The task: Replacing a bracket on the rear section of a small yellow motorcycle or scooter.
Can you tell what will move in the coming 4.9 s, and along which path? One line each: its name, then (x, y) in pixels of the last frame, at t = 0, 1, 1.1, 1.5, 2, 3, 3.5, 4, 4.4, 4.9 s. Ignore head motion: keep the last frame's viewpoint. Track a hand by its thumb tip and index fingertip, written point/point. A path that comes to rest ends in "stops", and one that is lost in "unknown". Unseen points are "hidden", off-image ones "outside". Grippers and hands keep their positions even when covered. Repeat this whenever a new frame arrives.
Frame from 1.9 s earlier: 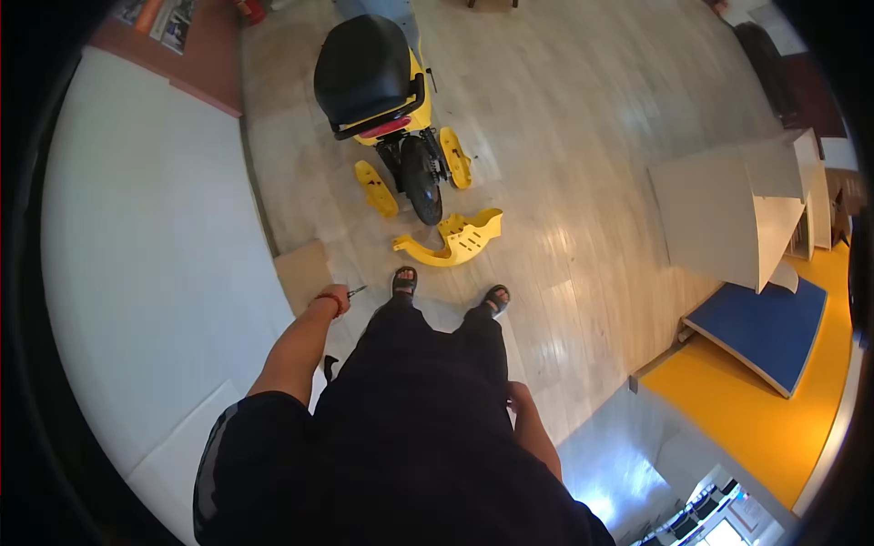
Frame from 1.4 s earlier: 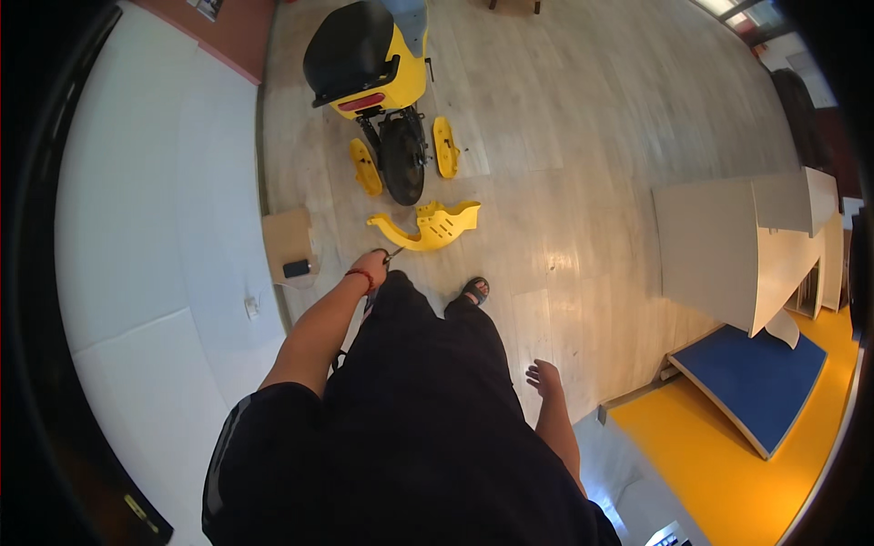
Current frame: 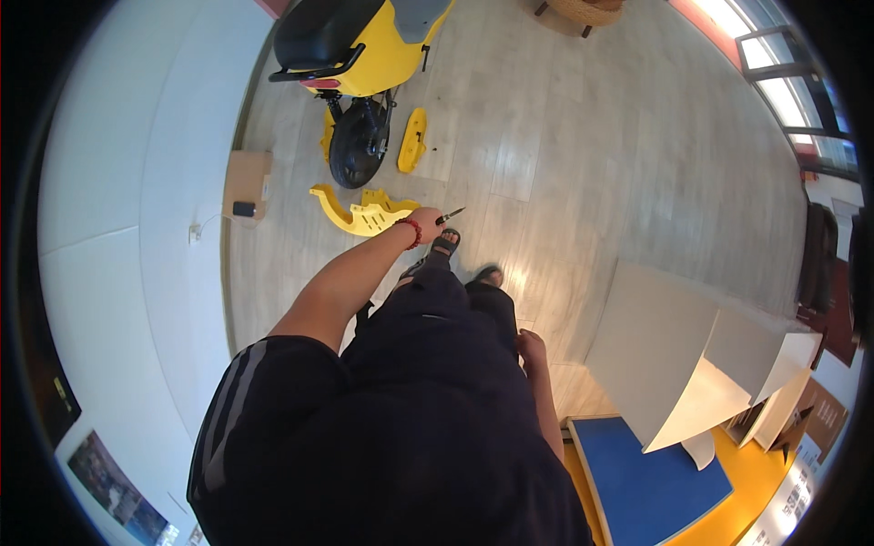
black-handled screwdriver: (442, 218) (503, 208) (504, 196) (472, 142) (452, 111) (479, 155) (488, 161) (474, 166) (459, 118) (484, 121)
small metal screwdriver bit: hidden hidden (535, 202) (533, 150) (517, 78) (546, 45) (556, 20) (557, 17) (561, 10) (516, 54)
left hand: (439, 228)/(436, 225) (525, 205)/(525, 206) (530, 194)/(528, 195) (481, 140)/(495, 136) (468, 118)/(482, 104) (466, 143)/(476, 136) (473, 147)/(478, 143) (464, 153)/(468, 152) (450, 106)/(453, 105) (474, 113)/(476, 112)
right hand: (521, 331)/(515, 328) (533, 219)/(525, 226) (540, 201)/(531, 210) (543, 157)/(534, 156) (531, 87)/(515, 88) (551, 56)/(548, 60) (564, 27)/(555, 29) (564, 20)/(550, 19) (560, 17)/(561, 15) (519, 55)/(516, 55)

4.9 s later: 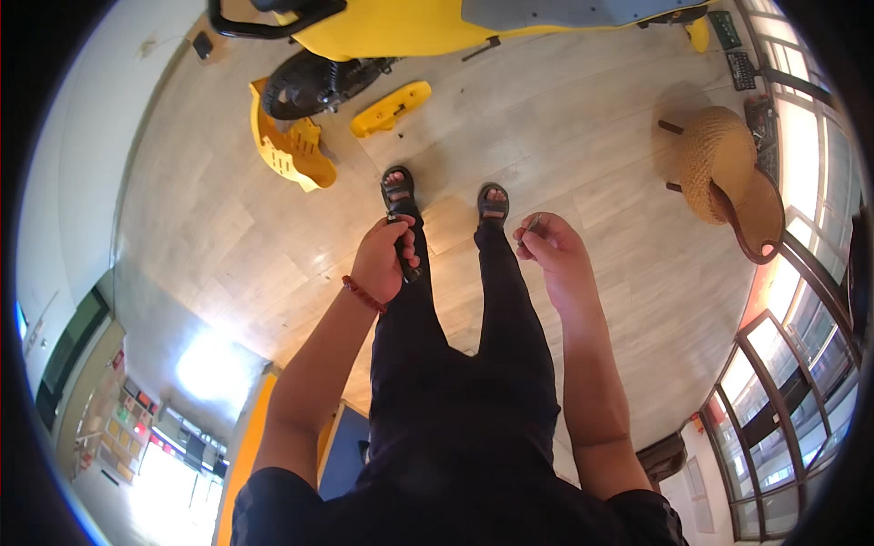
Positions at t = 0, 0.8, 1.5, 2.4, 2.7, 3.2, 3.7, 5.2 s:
black-handled screwdriver: (402, 248) (460, 237) (455, 225) (444, 225) stops
small metal screwdriver bit: (533, 225) (474, 233) (465, 220) hidden hidden hidden hidden hidden
left hand: (404, 226)/(411, 223) (467, 236)/(472, 238) (458, 223)/(465, 224) (451, 220)/(452, 223) stops
right hand: (531, 233)/(529, 226) (472, 237)/(471, 237) (465, 224)/(464, 222) (458, 225)/(456, 222) (463, 220)/(457, 222) (465, 221)/(460, 219) (463, 221)/(458, 219) (461, 212)/(457, 222)

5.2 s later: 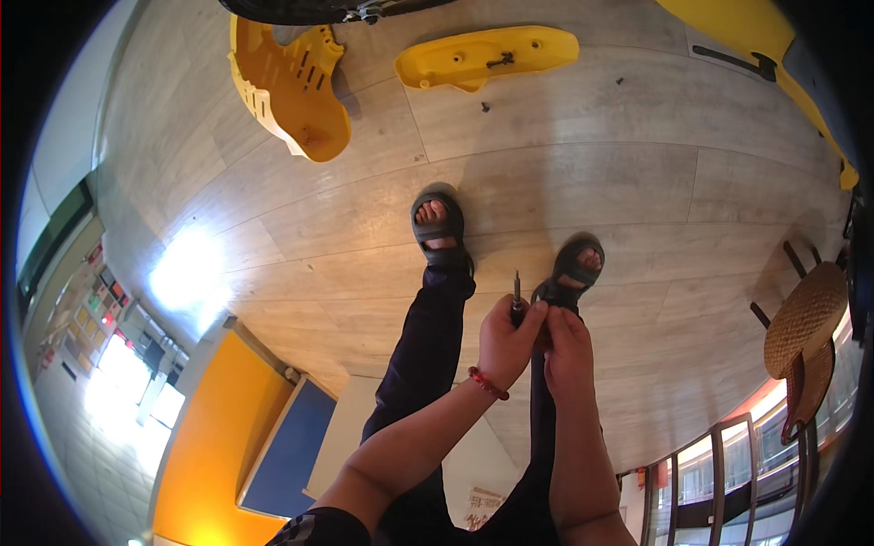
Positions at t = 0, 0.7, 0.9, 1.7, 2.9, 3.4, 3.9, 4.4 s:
right hand: (555, 308)/(542, 324) (551, 314)/(541, 321) (542, 319)/(539, 317) (551, 311)/(540, 329) (552, 314)/(544, 310) (554, 312)/(547, 304) (554, 309)/(544, 305) (549, 312)/(537, 309)

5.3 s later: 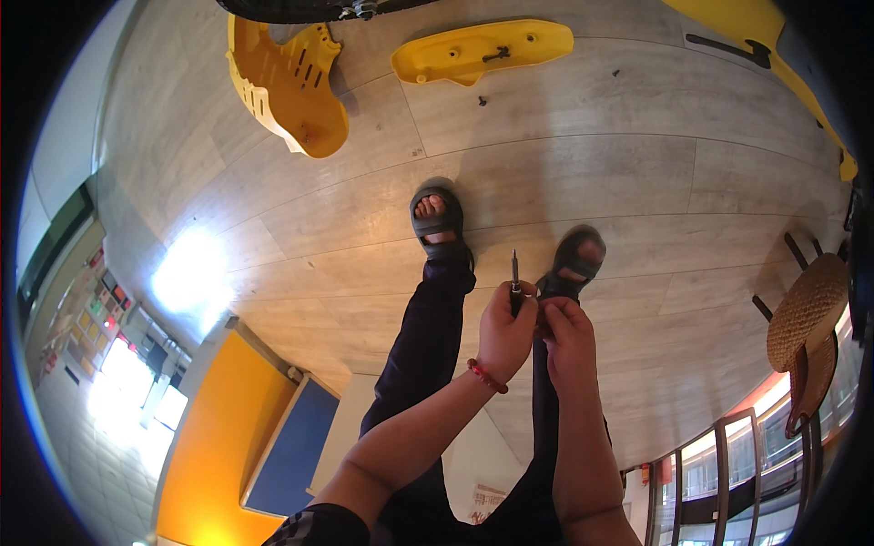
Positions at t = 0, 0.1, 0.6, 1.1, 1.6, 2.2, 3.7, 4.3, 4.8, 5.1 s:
black-handled screwdriver: (515, 293) (515, 294) (515, 293) (514, 294) (515, 294) (512, 290) (526, 306) (521, 304) (526, 300) (546, 297)
left hand: (532, 301)/(531, 294) (531, 299)/(530, 294) (535, 295)/(533, 293) (534, 297)/(528, 293) (534, 294)/(531, 296) (532, 289)/(531, 291) (541, 309)/(543, 308) (537, 305)/(540, 304) (541, 303)/(545, 303) (545, 302)/(563, 305)
right hand: (550, 305)/(541, 306) (551, 303)/(540, 312) (552, 301)/(540, 318) (547, 304)/(542, 308) (549, 302)/(540, 319) (547, 310)/(541, 310) (585, 96)/(593, 95) (586, 97)/(594, 100) (589, 183)/(594, 186) (578, 259)/(586, 253)

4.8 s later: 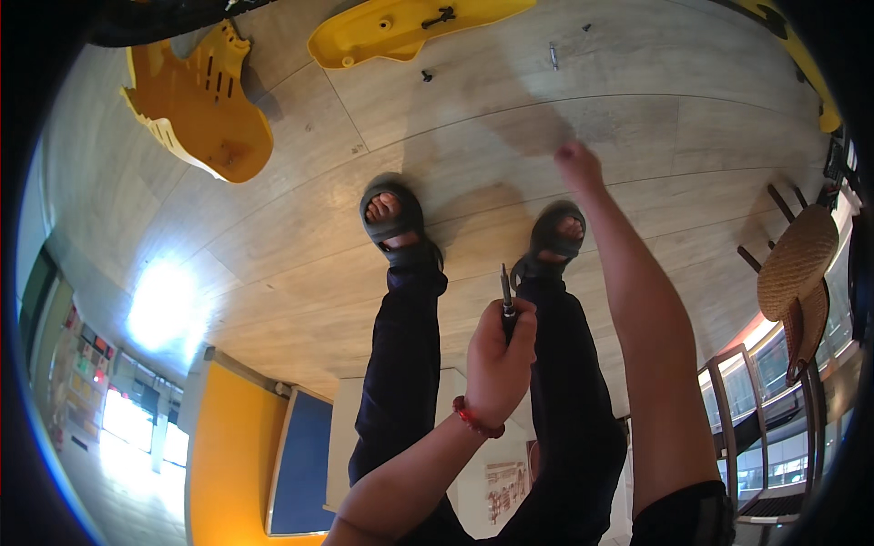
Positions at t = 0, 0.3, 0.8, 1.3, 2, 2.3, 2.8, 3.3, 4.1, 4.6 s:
black-handled screwdriver: (508, 313) (532, 309) (511, 336) (544, 362) (536, 355) (526, 329) (535, 322) (543, 331) (535, 317) (535, 307)
left hand: (526, 315)/(531, 313) (532, 315)/(553, 314) (493, 314)/(537, 312) (525, 367)/(561, 361) (526, 355)/(557, 355) (523, 339)/(549, 334) (528, 332)/(555, 326) (540, 335)/(562, 327) (530, 323)/(552, 316) (529, 315)/(552, 320)
right hand: (556, 151)/(561, 153) (551, 232)/(559, 224) (536, 254)/(532, 257) (538, 309)/(528, 306) (585, 420)/(592, 405) (593, 409)/(597, 397) (600, 408)/(603, 397) (595, 411)/(598, 400) (584, 421)/(587, 409) (586, 421)/(587, 410)

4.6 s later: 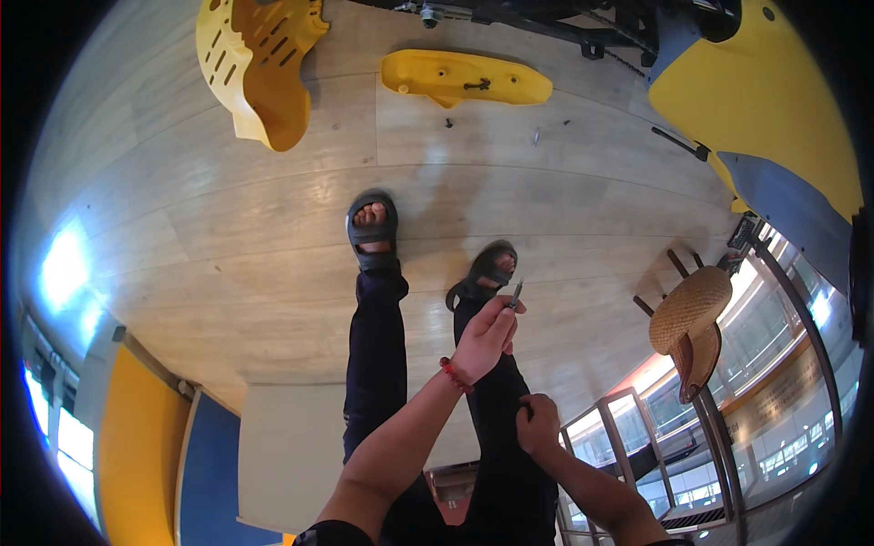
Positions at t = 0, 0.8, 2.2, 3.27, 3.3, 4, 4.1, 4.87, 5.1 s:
black-handled screwdriver: (512, 304) (506, 318) (534, 499) hidden hidden hidden hidden hidden hidden
small metal screwdriver bit: (535, 136) (536, 133) (614, 537) hidden hidden hidden hidden hidden hidden
left hand: (508, 309)/(522, 314) (502, 322)/(513, 323) (550, 503)/(553, 487) unknown
right hand: (525, 410)/(524, 402) (527, 130)/(541, 134) (587, 464)/(594, 442) unknown

